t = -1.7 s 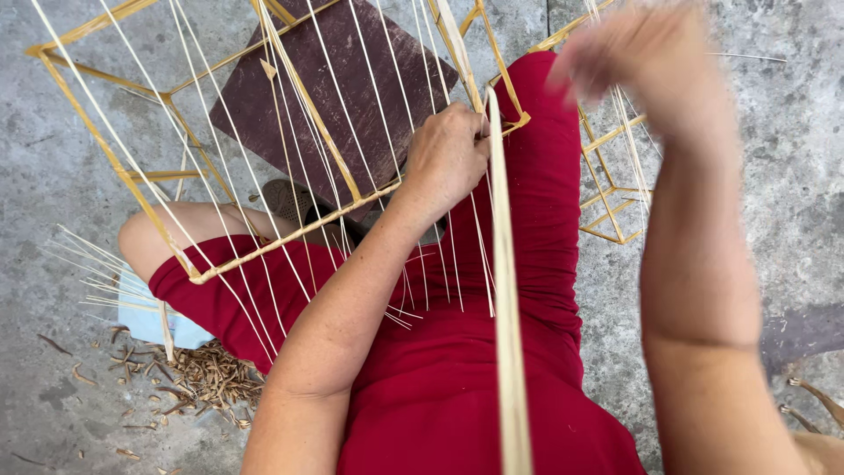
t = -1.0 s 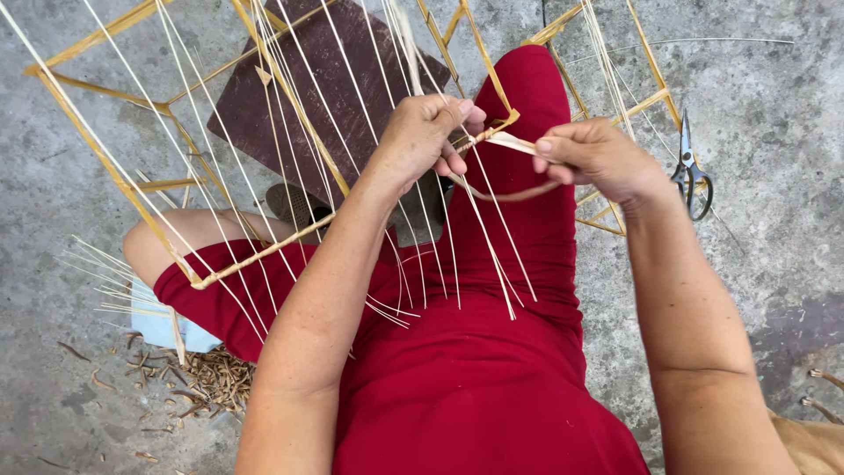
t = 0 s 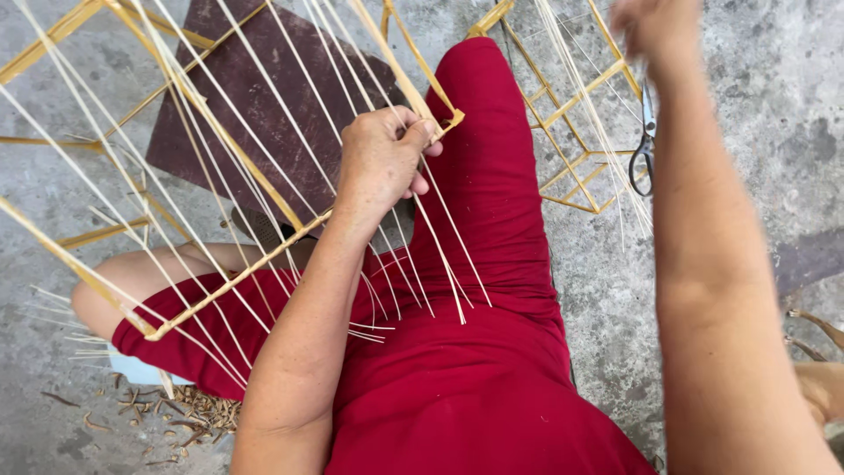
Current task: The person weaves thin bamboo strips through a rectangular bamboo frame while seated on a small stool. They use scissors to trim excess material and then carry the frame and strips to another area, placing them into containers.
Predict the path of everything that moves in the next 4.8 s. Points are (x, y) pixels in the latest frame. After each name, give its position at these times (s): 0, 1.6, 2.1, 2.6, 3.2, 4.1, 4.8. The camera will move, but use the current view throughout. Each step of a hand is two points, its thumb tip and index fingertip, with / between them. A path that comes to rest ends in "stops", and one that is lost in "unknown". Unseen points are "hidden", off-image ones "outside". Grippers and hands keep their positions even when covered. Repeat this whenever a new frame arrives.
rectangular bamboo frame with thin ribs: (218, 139) (210, 147) (215, 143) (222, 150) (223, 154) (218, 152) (215, 147)
flat bamboo binding strip: (396, 69) (401, 72) (398, 69) (408, 75) (412, 86) (422, 106) (434, 146)
left hand: (426, 121)/(433, 137) (429, 114)/(423, 124) (429, 112)/(427, 112) (434, 112)/(428, 118) (430, 112)/(416, 111) (431, 109)/(421, 88) (431, 103)/(441, 115)

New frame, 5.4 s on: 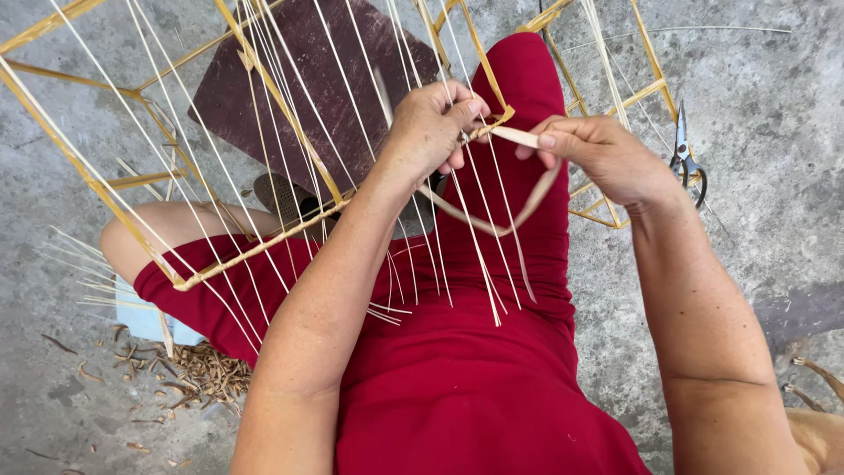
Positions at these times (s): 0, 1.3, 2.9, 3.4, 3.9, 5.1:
flat bamboo binding strip: (521, 158) (421, 20) (511, 50) (485, 42) (537, 38) (500, 125)
left hand: (471, 103)/(479, 111) (500, 122)/(486, 125) (491, 115)/(488, 109) (496, 122)/(484, 90) (496, 109)/(483, 100) (490, 100)/(479, 114)
right hand: (545, 138)/(552, 168) (575, 26)/(569, 31) outside outside outside (514, 127)/(511, 126)

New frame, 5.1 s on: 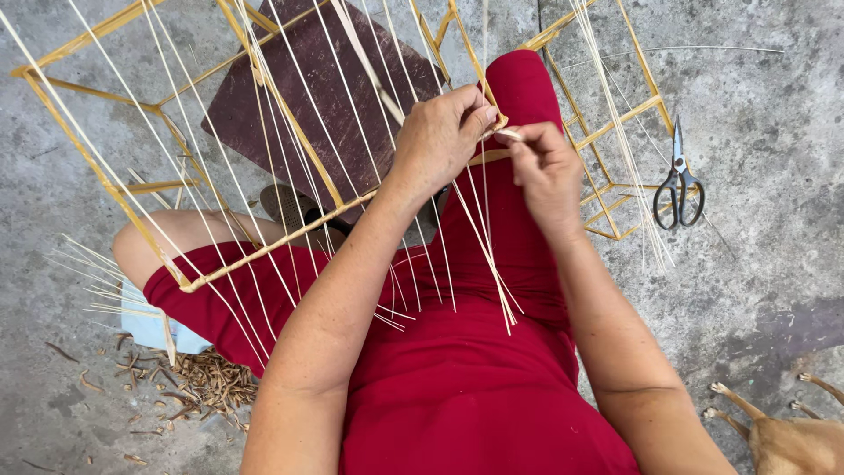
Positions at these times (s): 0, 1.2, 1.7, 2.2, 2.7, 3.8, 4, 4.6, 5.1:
flat bamboo binding strip: (501, 139) (456, 57) (467, 64) (582, 80) (617, 124) (570, 88) (566, 101) (676, 137) (624, 38)
left hand: (491, 115)/(481, 129) (481, 112)/(473, 131) (488, 115)/(474, 134) (456, 74)/(450, 67) (504, 106)/(490, 101) (503, 102)/(504, 77) (507, 101)/(500, 82) (504, 99)/(495, 106) (511, 111)/(503, 116)
right hand: (515, 141)/(511, 140) outside/(559, 9) (487, 89)/(475, 76) (618, 96)/(601, 92) (813, 159)/(767, 175) (503, 118)/(500, 110) (511, 130)/(509, 129) outside/(839, 195) (707, 49)/(736, 8)

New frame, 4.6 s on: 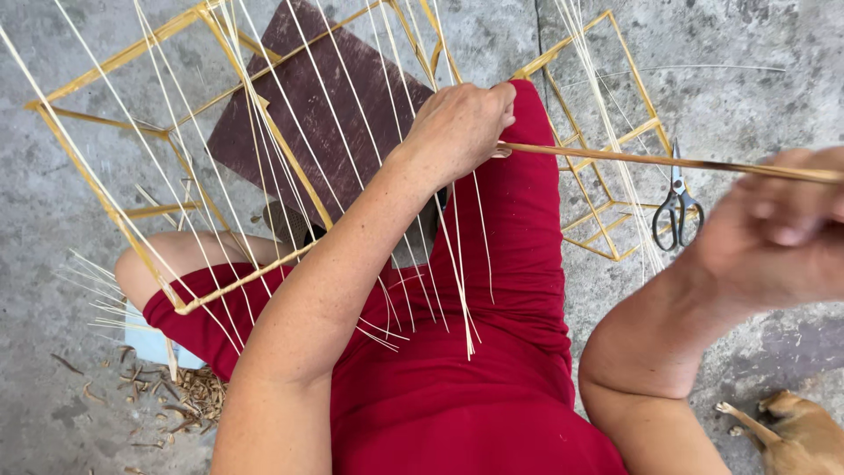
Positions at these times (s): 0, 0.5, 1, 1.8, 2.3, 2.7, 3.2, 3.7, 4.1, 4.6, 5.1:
flat bamboo binding strip: (673, 161) (619, 65) (578, 59) (556, 101) (546, 101) (513, 100) (522, 64) (516, 58) (540, 47) (579, 60) (355, 30)
black-handled scissors: (677, 195) (677, 195) (677, 195) (677, 195) (677, 195) (671, 193) (671, 196) (690, 208) (610, 222) (553, 184) (568, 162)
left hand: (503, 121)/(494, 128) (509, 133)/(501, 138) (508, 128)/(502, 123) (481, 143)/(479, 137) (503, 146)/(485, 148) (497, 136)/(476, 147) (504, 106)/(497, 110) (510, 85)/(506, 86) (535, 86)/(523, 93) (555, 93)/(547, 94) (378, 53)/(388, 34)
right hand: outside/(838, 222) (701, 77)/(730, 38) (482, 143)/(493, 139) (508, 129)/(506, 123) (518, 124)/(512, 120) (673, 196)/(684, 187) (662, 218)/(687, 209) (663, 211)/(707, 197) (584, 237)/(619, 195) (534, 212)/(567, 166) (558, 175)/(573, 154)

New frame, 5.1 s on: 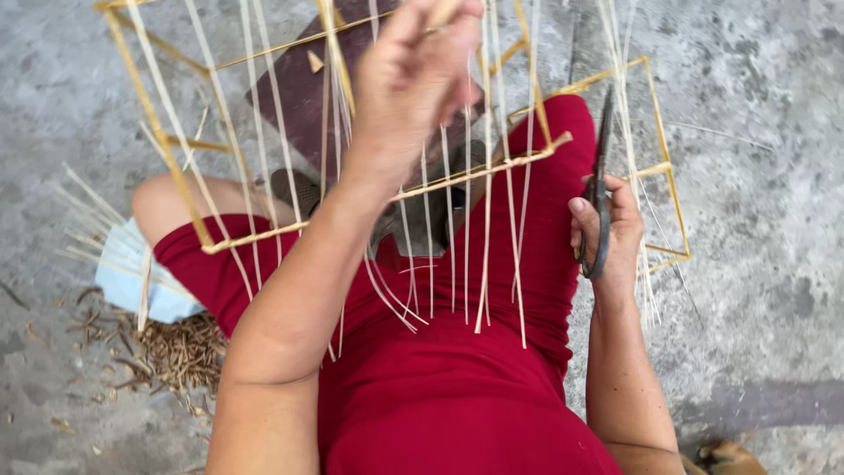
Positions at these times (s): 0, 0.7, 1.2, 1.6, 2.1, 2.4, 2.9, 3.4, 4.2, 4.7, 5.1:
rectangular bamboo frame with thin ribs: (343, 92) (343, 92) (343, 92) (343, 92) (343, 92) (343, 92) (343, 92) (343, 92) (472, 21) (446, 31) (449, 29)
flat bamboo binding strip: (442, 13) outside (80, 243) (69, 244) (87, 235) (51, 239) (37, 218) (432, 121) (111, 214) (210, 203) (210, 203)
black-handled scissors: (597, 185) (620, 120) (680, 201) (633, 212) (615, 200) (622, 197) (628, 192) (628, 192) hidden hidden hidden
left hand: (459, 40)/(470, 25) (112, 250)/(123, 235) (99, 254)/(117, 243) (83, 238)/(95, 229) (99, 231)/(109, 219) (74, 232)/(96, 229) (121, 234)/(135, 212) (357, 246)/(374, 226) (152, 237)/(155, 219) (89, 234)/(75, 225) (166, 242)/(164, 239)
right hand: (573, 199)/(589, 182) (622, 118)/(634, 113) (676, 210)/(694, 193) (608, 217)/(646, 206) (586, 202)/(631, 200) (585, 203)/(631, 198) (625, 191)/(649, 176) (476, 196)/(462, 158) (715, 88)/(691, 89) (661, 97)/(671, 75) (650, 101)/(672, 70)

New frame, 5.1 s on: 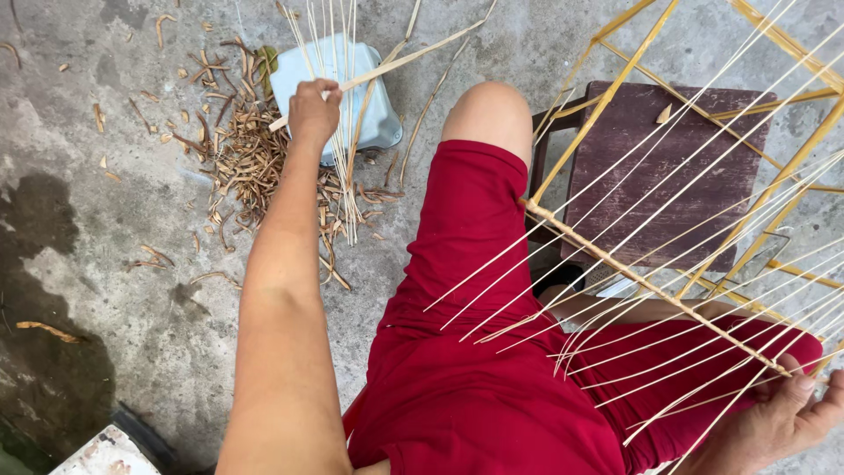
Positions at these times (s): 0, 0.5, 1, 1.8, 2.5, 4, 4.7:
rectangular bamboo frame with thin ribs: (732, 185) (748, 190) (743, 201) (736, 197) (738, 194) (761, 151) (761, 5)
bundle of thin bamboo strips: (338, 119) (338, 119) (338, 119) (333, 121) (337, 110) (475, 21) outside
flat pale bamboo strip: (380, 71) (379, 73) (425, 79) stops
left hand: (342, 82)/(341, 77) (354, 113)/(357, 93) (337, 117)/(321, 127) (347, 145)/(342, 144) (366, 141)/(358, 138) (445, 108)/(458, 121) (431, 166)/(434, 176)
right hand: (806, 380)/(836, 373) (818, 403)/(830, 381) (826, 406)/(822, 381) (824, 405)/(811, 377) (826, 404)/(815, 373) outside outside

